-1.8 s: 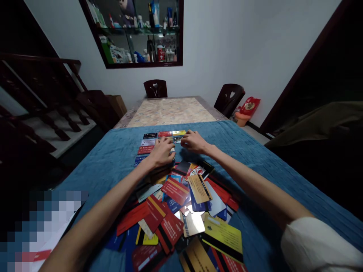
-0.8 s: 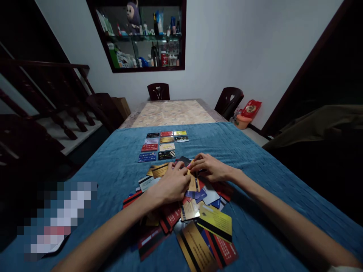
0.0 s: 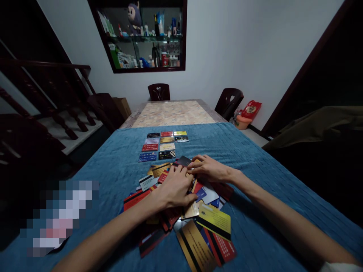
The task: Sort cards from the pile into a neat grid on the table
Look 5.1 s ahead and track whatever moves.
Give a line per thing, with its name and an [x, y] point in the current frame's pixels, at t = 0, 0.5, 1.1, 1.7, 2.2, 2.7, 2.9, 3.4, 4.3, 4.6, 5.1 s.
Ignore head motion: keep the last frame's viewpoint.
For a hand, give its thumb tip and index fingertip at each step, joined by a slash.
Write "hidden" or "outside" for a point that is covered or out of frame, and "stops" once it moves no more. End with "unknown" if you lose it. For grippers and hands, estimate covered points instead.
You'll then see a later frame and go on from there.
pale gold card with printed text: [192, 184] [189, 177] [193, 174] [194, 171] [191, 171] [192, 171] [191, 170] [190, 170] [189, 165] stops
left hand: [197, 197]/[191, 182] [195, 185]/[193, 180] [189, 181]/[189, 187] [184, 174]/[189, 176] [179, 171]/[185, 172] [181, 173]/[186, 174] [180, 172]/[186, 173] [179, 170]/[184, 171] [178, 167]/[184, 162] [180, 169]/[183, 154] [182, 173]/[186, 159]
right hand: [196, 176]/[187, 176] [198, 170]/[191, 172] [198, 171]/[196, 174] [195, 166]/[192, 167] [197, 167]/[192, 166] [196, 168]/[192, 166] [196, 169]/[191, 166] [194, 172]/[188, 163] [195, 167]/[190, 158] [197, 165]/[190, 154] [198, 167]/[192, 158]

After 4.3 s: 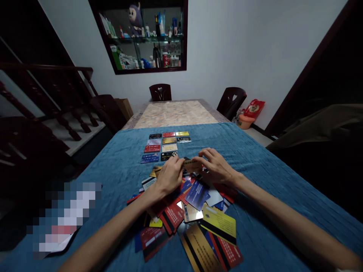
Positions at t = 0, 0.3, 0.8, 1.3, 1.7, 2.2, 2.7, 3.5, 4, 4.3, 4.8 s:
pale gold card with printed text: [192, 166] [192, 163] [194, 165] [189, 154] [187, 146] stops
left hand: [180, 169]/[186, 163] [183, 171]/[186, 155] [185, 174]/[189, 160] [181, 161]/[184, 151] [181, 150]/[181, 145] [179, 149]/[180, 146] [180, 149]/[180, 147] [181, 150]/[183, 149] [190, 162]/[192, 160] [199, 174]/[198, 172] [202, 179]/[197, 174]
right hand: [199, 168]/[192, 160] [200, 166]/[193, 155] [202, 168]/[195, 159] [194, 160]/[192, 150] [191, 150]/[190, 144] [189, 149]/[189, 145] [190, 148]/[190, 146] [192, 149]/[190, 145] [199, 162]/[192, 159] [202, 169]/[194, 165] [201, 172]/[196, 168]

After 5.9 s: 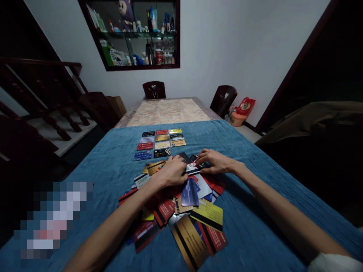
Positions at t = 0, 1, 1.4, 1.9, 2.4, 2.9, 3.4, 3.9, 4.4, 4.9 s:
red card with a white heart: [193, 168] [194, 167] [193, 162] [192, 160] [191, 159] [192, 159] [191, 158] [190, 158] [191, 144] [190, 133]
left hand: [187, 174]/[184, 175] [187, 172]/[184, 173] [185, 166]/[185, 167] [183, 161]/[189, 159] [181, 162]/[187, 157] [185, 166]/[187, 155] [185, 165]/[186, 155] [185, 165]/[186, 155] [185, 150]/[188, 143] [185, 138]/[186, 134]
right hand: [200, 172]/[195, 169] [201, 168]/[195, 168] [202, 163]/[198, 164] [200, 159]/[194, 157] [198, 158]/[192, 155] [198, 156]/[190, 152] [200, 163]/[191, 151] [200, 163]/[192, 152] [199, 149]/[194, 141] [195, 137]/[193, 133]

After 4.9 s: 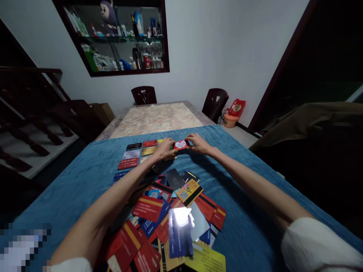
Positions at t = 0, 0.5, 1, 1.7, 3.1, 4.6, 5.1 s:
left hand: [176, 151]/[176, 146] [175, 144]/[175, 141] [175, 143]/[175, 142] [175, 144]/[176, 143] [187, 188]/[186, 184] [184, 194]/[188, 196] [180, 191]/[190, 182]
right hand: [187, 148]/[184, 143] [185, 141]/[183, 138] [184, 141]/[183, 140] [184, 141]/[183, 138] [192, 184]/[188, 181] [199, 188]/[194, 187] [198, 186]/[193, 179]

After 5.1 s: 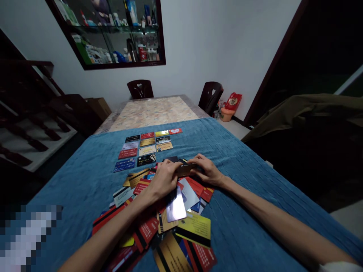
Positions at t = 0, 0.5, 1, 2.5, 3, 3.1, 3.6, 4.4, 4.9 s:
gold card with a yellow back and black stripe: [185, 170] [185, 169] [183, 167] [184, 163] [183, 159] [183, 156] [181, 143] [179, 136] [178, 136]
left hand: [175, 174]/[184, 167] [173, 172]/[182, 167] [172, 169]/[179, 165] [173, 170]/[179, 156] [173, 165]/[178, 152] [172, 163]/[178, 150] [174, 150]/[176, 141] [173, 141]/[174, 136] [173, 140]/[172, 138]
right hand: [191, 170]/[186, 164] [192, 174]/[186, 162] [191, 172]/[187, 160] [192, 168]/[188, 155] [191, 165]/[186, 151] [191, 162]/[186, 149] [188, 147]/[183, 137] [184, 139]/[181, 135] [182, 139]/[180, 134]

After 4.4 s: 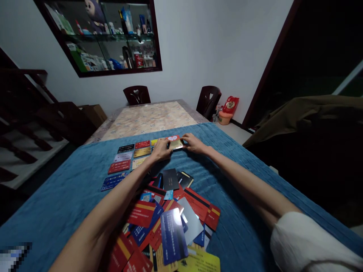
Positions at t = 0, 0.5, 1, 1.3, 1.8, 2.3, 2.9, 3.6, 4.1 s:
dark gray card: [171, 179] [171, 179] [171, 179] [171, 179] [171, 179] [171, 179] [172, 182] [179, 185] [182, 185]
left hand: [171, 150]/[172, 144] [170, 149]/[170, 147] [171, 149]/[170, 150] [171, 149]/[171, 150] [171, 149]/[171, 149] [172, 162]/[168, 160] [178, 185]/[168, 180] [189, 191]/[179, 183] [186, 190]/[181, 186]
right hand: [183, 147]/[179, 142] [181, 147]/[178, 142] [181, 147]/[179, 143] [180, 147]/[180, 144] [182, 146]/[180, 143] [181, 155]/[174, 155] [180, 177]/[164, 175] [191, 182]/[180, 179] [193, 186]/[180, 181]

